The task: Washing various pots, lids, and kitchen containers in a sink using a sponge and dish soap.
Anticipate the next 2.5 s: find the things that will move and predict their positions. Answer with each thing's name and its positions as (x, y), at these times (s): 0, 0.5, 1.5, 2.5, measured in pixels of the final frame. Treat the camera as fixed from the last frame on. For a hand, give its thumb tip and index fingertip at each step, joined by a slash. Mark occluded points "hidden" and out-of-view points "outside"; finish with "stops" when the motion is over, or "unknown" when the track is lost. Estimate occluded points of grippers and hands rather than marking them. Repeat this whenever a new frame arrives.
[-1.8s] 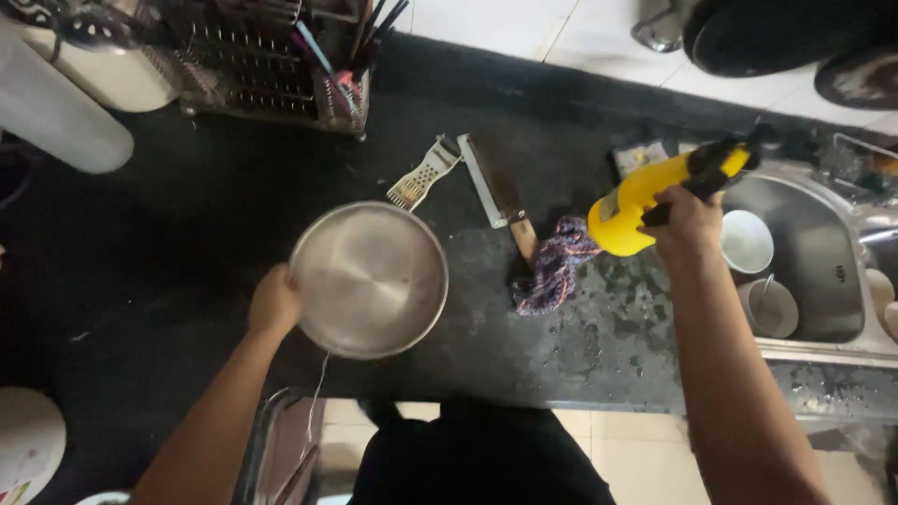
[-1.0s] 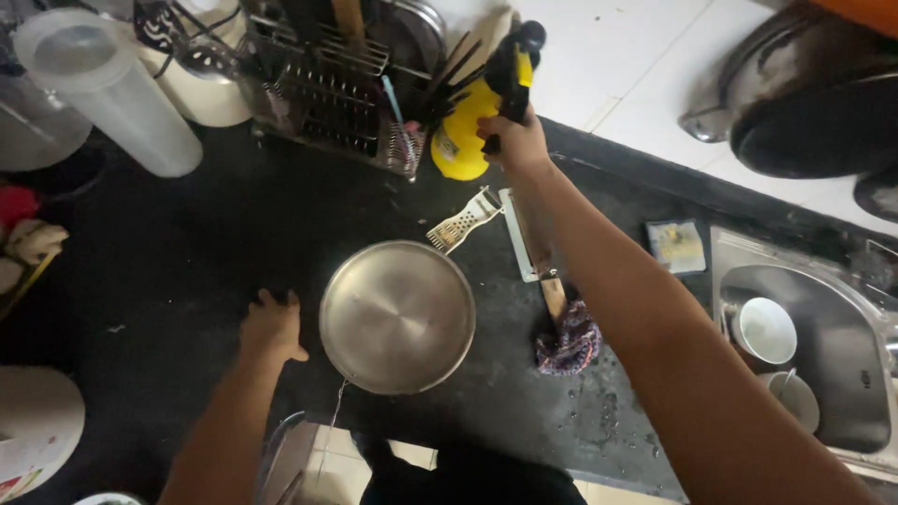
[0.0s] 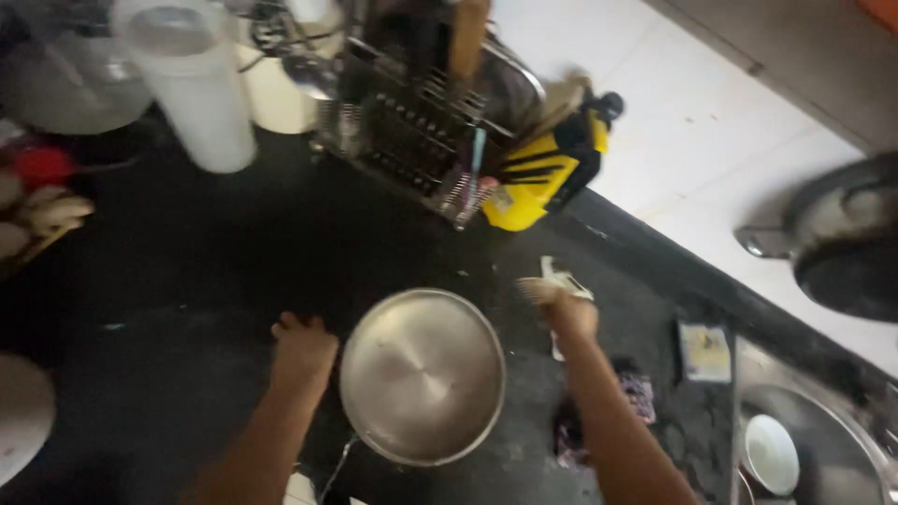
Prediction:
cream grater-peeler: (556, 288) (573, 10) hidden hidden
wooden-handled cleaver with white guard: (553, 316) (553, 316) (553, 316) (543, 295)
left hand: (307, 381)/(318, 346) (306, 318)/(298, 293) (288, 289)/(265, 277) (284, 361)/(290, 281)
right hand: (550, 305)/(559, 307) (661, 37)/(639, 27) unknown

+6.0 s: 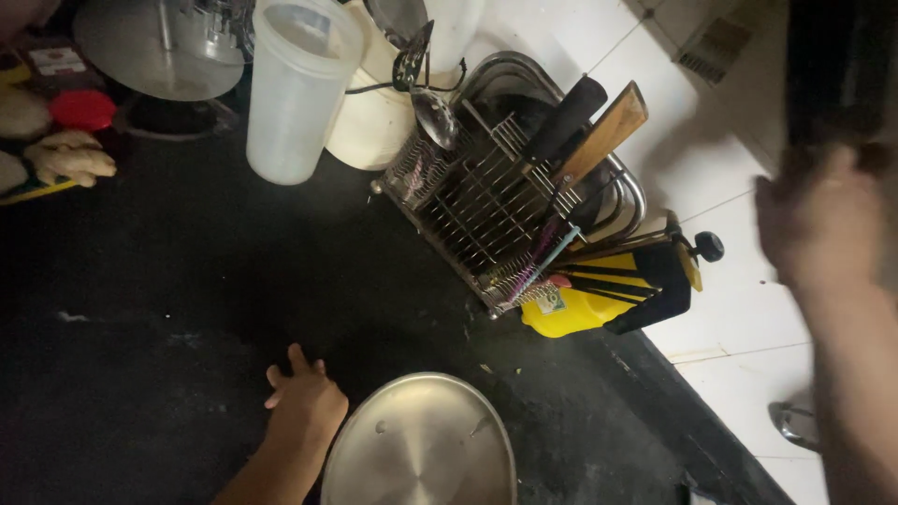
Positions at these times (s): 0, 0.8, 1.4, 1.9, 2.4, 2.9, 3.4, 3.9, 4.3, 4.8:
round steel pan with string: (418, 452) (418, 452) (418, 452) (418, 452) (418, 452) (376, 443) outside outside outside outside
wooden-handled cleaver with white guard: (835, 84) (707, 101) (575, 98) hidden hidden hidden hidden hidden hidden hidden
left hand: (329, 402)/(328, 380) (324, 413)/(323, 386) (300, 430)/(312, 392) (268, 498)/(307, 385) (286, 452)/(272, 418) (280, 482)/(259, 503) unknown
right hand: (754, 191)/(822, 175) (662, 155)/(687, 128) (656, 189)/(644, 178) outside outside outside outside outside outside outside

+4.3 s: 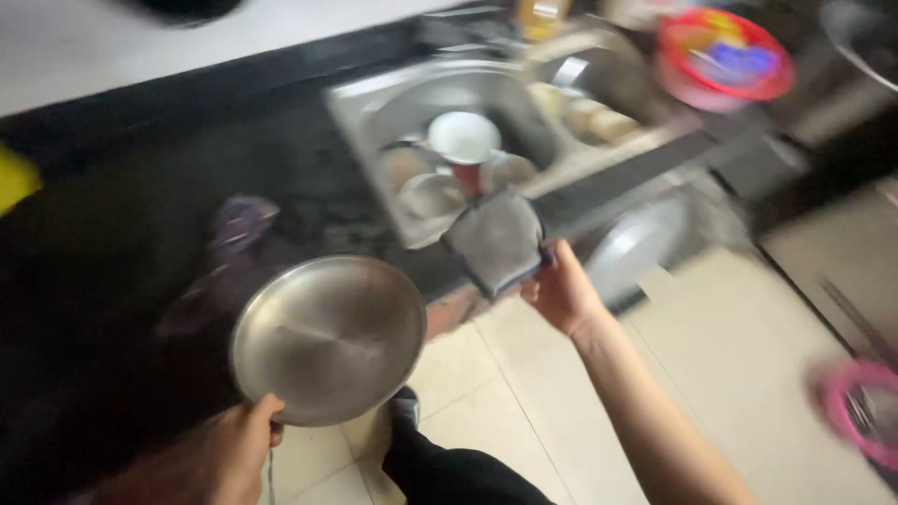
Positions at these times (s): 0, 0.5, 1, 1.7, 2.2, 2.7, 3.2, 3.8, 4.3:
round steel pan with string: (328, 339) (665, 379) (814, 309) outside outside outside outside (811, 258) (621, 165)
square pot holder: (497, 241) (892, 432) outside outside outside hidden hidden hidden hidden
left hand: (277, 401)/(283, 419) (590, 381)/(580, 394) (775, 308)/(765, 311) outside outside outside outside (796, 340)/(747, 340) (605, 246)/(580, 256)
right hand: (558, 239)/(536, 260) (874, 452)/(861, 468) outside outside outside outside outside (803, 225)/(757, 210) (611, 147)/(593, 163)

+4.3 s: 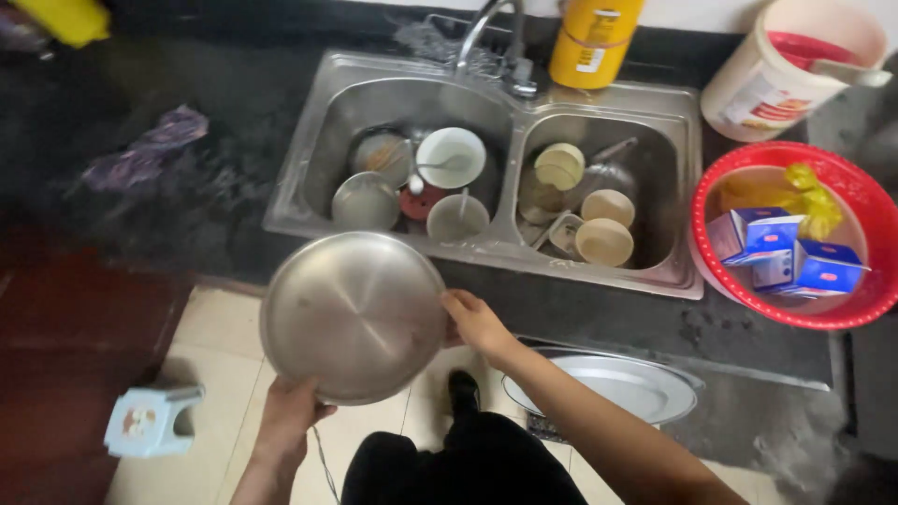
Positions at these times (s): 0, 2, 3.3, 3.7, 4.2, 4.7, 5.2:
round steel pan with string: (354, 317) (391, 224) (382, 248) (397, 237) (403, 233) (425, 203) (458, 177)
brown mesh dish scrubber: (540, 201) (604, 87) outside (578, 65) (551, 136) (541, 154) (437, 115)
left hand: (319, 373)/(321, 366) (344, 261)/(341, 266) (351, 276)/(351, 283) (360, 272)/(362, 280) (364, 267)/(367, 273) (389, 235)/(398, 237) (411, 183)/(430, 194)
right hand: (446, 299)/(439, 301) (625, 85)/(615, 76) outside (588, 39)/(580, 50) (564, 131)/(551, 133) (564, 129)/(547, 148) (457, 129)/(467, 103)

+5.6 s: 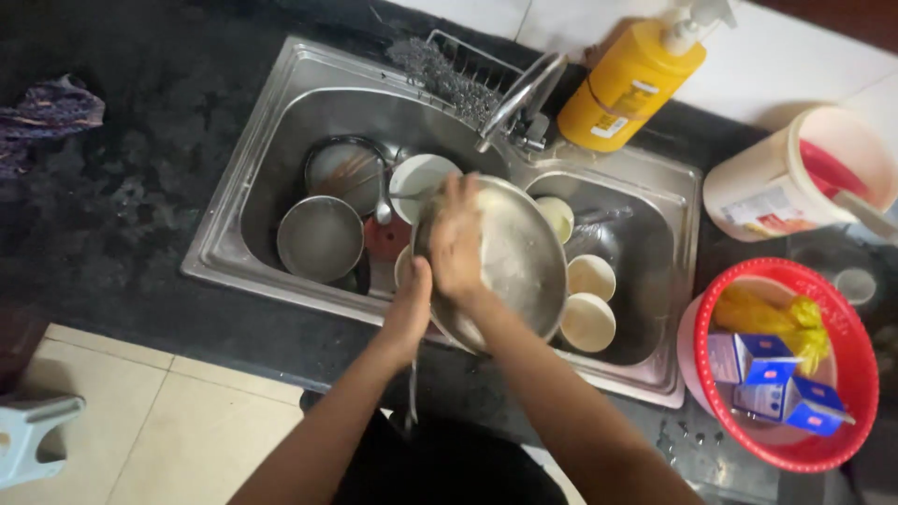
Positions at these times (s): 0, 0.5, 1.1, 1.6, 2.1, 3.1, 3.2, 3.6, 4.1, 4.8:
round steel pan with string: (491, 264) (449, 257) (388, 255) (355, 228) (341, 243) (353, 225) (362, 229) (354, 226) (381, 243) (383, 225)
brown mesh dish scrubber: (438, 224) (406, 216) (399, 232) (297, 209) (279, 205) (394, 240) (351, 263) (361, 266) (355, 229) (429, 188)
left hand: (417, 263)/(415, 246) (383, 254)/(380, 232) (323, 253)/(331, 244) (266, 246)/(257, 224) (262, 255)/(246, 233) (303, 232)/(286, 204) (309, 231)/(293, 205) (303, 235)/(285, 210) (335, 248)/(317, 215) (362, 252)/(340, 208)
right hand: (431, 222)/(453, 178) (401, 213)/(418, 168) (400, 258)/(408, 202) (272, 209)/(273, 168) (261, 194)/(269, 144) (392, 238)/(405, 192) (347, 272)/(341, 230) (382, 280)/(366, 236) (362, 264)/(366, 208) (412, 196)/(452, 156)

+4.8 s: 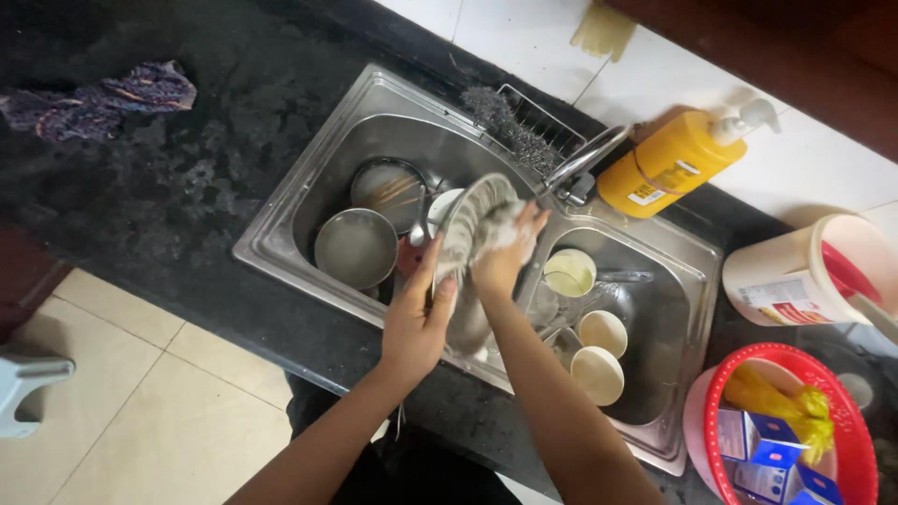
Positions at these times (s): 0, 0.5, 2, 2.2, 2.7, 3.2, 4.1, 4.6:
round steel pan with string: (474, 260) (474, 295) (459, 317) (465, 321) (463, 294) (448, 220) (431, 215) (454, 247)
brown mesh dish scrubber: (498, 227) (447, 251) (479, 238) (471, 244) (486, 220) (467, 271) (463, 254) (460, 212)
left hand: (451, 281)/(436, 236) (419, 272)/(415, 233) (401, 295)/(415, 242) (405, 299)/(422, 260) (398, 277)/(398, 247) (393, 272)/(381, 225) (374, 233)/(372, 235) (396, 259)/(388, 261)
right hand: (479, 231)/(528, 203) (432, 239)/(462, 185) (491, 232)/(493, 210) (492, 241)/(474, 216) (490, 227)/(491, 189) (478, 268)/(475, 277) (461, 250)/(496, 216) (470, 223)/(482, 172)

